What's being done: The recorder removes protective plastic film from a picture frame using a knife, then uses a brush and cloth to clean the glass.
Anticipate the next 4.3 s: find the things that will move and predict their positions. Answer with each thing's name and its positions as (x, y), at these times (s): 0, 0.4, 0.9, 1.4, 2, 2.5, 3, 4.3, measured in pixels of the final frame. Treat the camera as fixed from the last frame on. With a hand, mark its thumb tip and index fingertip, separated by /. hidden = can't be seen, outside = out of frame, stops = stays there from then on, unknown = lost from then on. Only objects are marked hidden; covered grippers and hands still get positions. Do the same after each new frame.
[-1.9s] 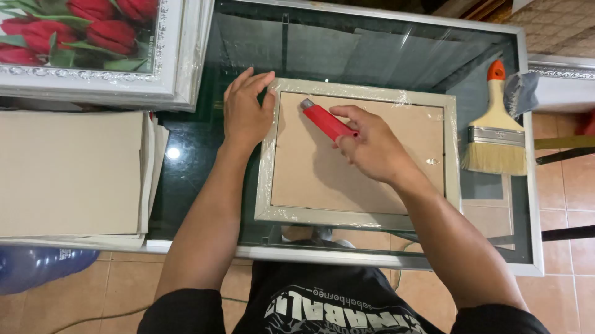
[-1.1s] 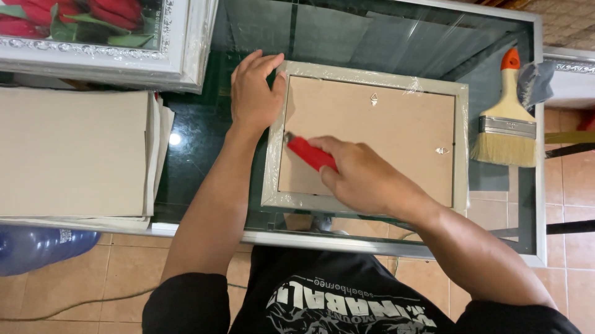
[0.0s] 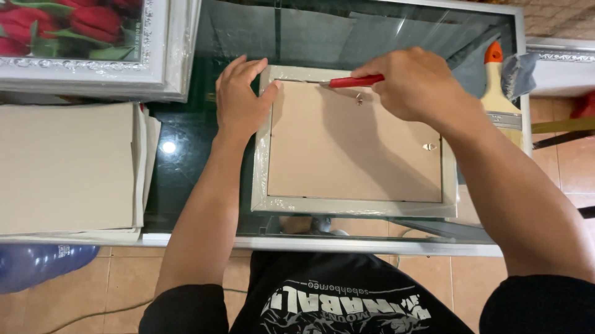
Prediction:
red utility knife: (355, 82) (484, 94) (464, 102) (470, 156) (436, 172) (297, 96) (293, 199) (378, 112)
left hand: (276, 85)/(267, 62) (276, 83)/(266, 58) (275, 82)/(266, 59) (274, 81)/(265, 60) (272, 81)/(264, 61) (263, 78)/(264, 60) (270, 77)/(265, 60) (268, 77)/(263, 60)
right hand: (379, 86)/(360, 73) (511, 102)/(496, 88) (477, 118)/(468, 92) (483, 166)/(477, 147) (438, 177)/(430, 161) (310, 103)/(298, 87) (315, 207)/(299, 198) (404, 111)/(378, 103)

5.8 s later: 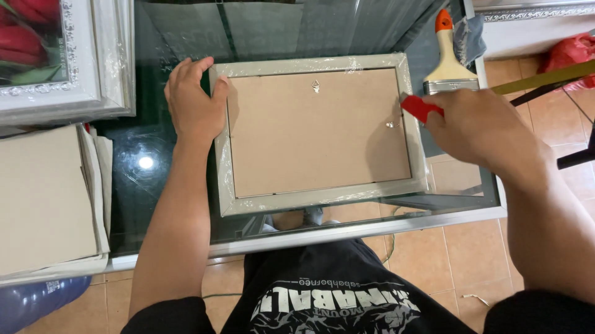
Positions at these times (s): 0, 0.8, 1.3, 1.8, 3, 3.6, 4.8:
red utility knife: (422, 109) (233, 93) (218, 209) (439, 148) (433, 156) stops
left hand: (223, 80)/(211, 62) (210, 79)/(208, 64) (214, 79)/(208, 62) (224, 82)/(211, 60) (275, 74)/(277, 60) (258, 77)/(255, 59) (277, 78)/(269, 56)
right hand: (434, 115)/(429, 102) (262, 97)/(249, 80) (264, 209)/(247, 194) (455, 164)/(460, 143) (291, 208)/(294, 201) (309, 218)/(311, 213) (298, 205)/(303, 202)

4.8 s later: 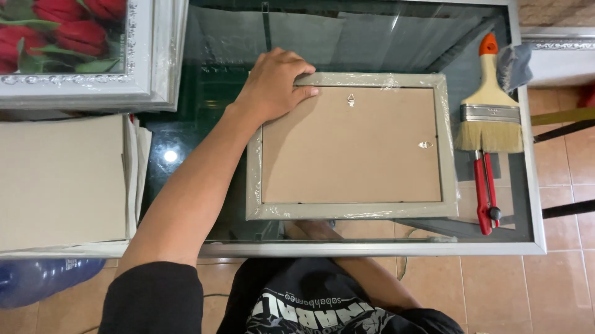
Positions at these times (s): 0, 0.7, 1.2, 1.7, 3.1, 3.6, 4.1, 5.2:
red utility knife: (485, 192) (485, 192) (485, 192) (485, 192) (290, 219) (288, 222) (465, 223) (405, 111)
beige picture frame: (351, 145) (351, 145) (323, 158) (333, 157) (340, 164) stops
brown backing board: (351, 145) (351, 145) (322, 158) (333, 158) (340, 164) stops
left hand: (316, 94)/(310, 72) (314, 108)/(302, 78) (246, 169)/(229, 166) (259, 182)/(233, 161) (286, 249)/(232, 179) (288, 249)/(235, 180) (288, 252)/(235, 182) (288, 253)/(236, 184)
right hand: (315, 217)/(320, 214) (443, 237)/(439, 221) (436, 178)/(444, 158) (417, 199)/(439, 174) (320, 219)/(295, 202) (324, 226)/(302, 213) (503, 232)/(474, 216) (424, 115)/(410, 102)

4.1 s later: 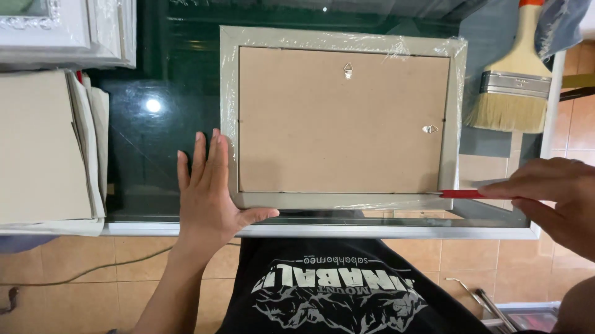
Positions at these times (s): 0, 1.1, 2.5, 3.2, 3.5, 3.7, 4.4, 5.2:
red utility knife: (474, 194) (437, 55) (362, 141) (266, 216) (549, 150) (525, 172) (528, 185) (528, 185)
left hand: (278, 218)/(218, 138) (278, 218)/(220, 140) (281, 212)/(223, 138) (283, 212)/(221, 132) (271, 199)/(224, 138) (249, 139)/(234, 122) (274, 70)/(265, 57) (292, 187)/(276, 187)
right hand: (513, 205)/(484, 187) (453, 64)/(438, 45) (383, 154)/(373, 114) (311, 223)/(287, 187) (523, 174)/(535, 143) (505, 194)/(520, 161) (430, 74)/(440, 64) (391, 190)/(399, 184)

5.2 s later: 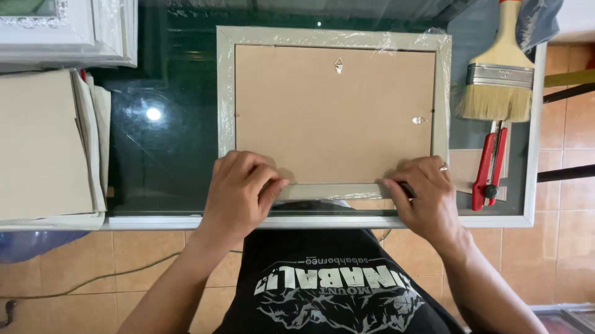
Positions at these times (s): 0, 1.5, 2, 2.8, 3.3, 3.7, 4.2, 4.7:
brown backing board: (334, 115) (336, 116) (354, 110) outside outside outside stops
clear plastic film sheet: hidden hidden hidden (336, 129) (336, 129) (336, 129) outside outside
left hand: (287, 182)/(272, 182) (333, 62)/(334, 59) (370, 40)/(376, 21) unknown
right hand: (384, 184)/(391, 178) (420, 107)/(426, 104) (446, 99)/(481, 73) outside (413, 12)/outside (379, 152)/(404, 145) (471, 59)/(496, 10) (321, 55)/(322, 17)

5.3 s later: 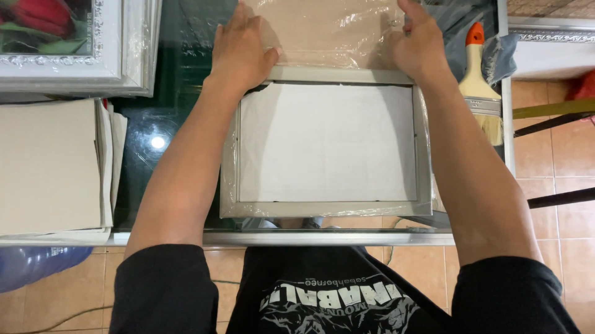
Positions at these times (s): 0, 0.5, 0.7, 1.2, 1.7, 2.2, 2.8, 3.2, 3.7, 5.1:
clear plastic film sheet: (330, 32) (340, 63) stops
white paper insert: (326, 143) (332, 141) (325, 137) (313, 144) (345, 164) (396, 284) hidden hidden hidden hidden
wide paintbrush with orange tip: (476, 89) (476, 89) (476, 89) (476, 89) (476, 89) (476, 89) (476, 89) (476, 89) (476, 89) (332, 84)
left hand: (276, 51)/(255, 10) (285, 163)/(255, 90) (284, 163)/(254, 96) (273, 150)/(262, 93) (293, 153)/(247, 87) (281, 139)/(242, 90) (271, 124)/(237, 85) (251, 114)/(230, 85) (238, 90)/(226, 64) (234, 75)/(225, 69)
right hand: (395, 33)/(403, 3) (399, 141)/(408, 124) (368, 152)/(382, 125) (293, 217)/(310, 139) (392, 178)/(391, 157) (419, 293)/(419, 282) (385, 215)/(376, 210) (428, 234)/(410, 235) (565, 184)/(568, 169) (324, 132)/(328, 71)

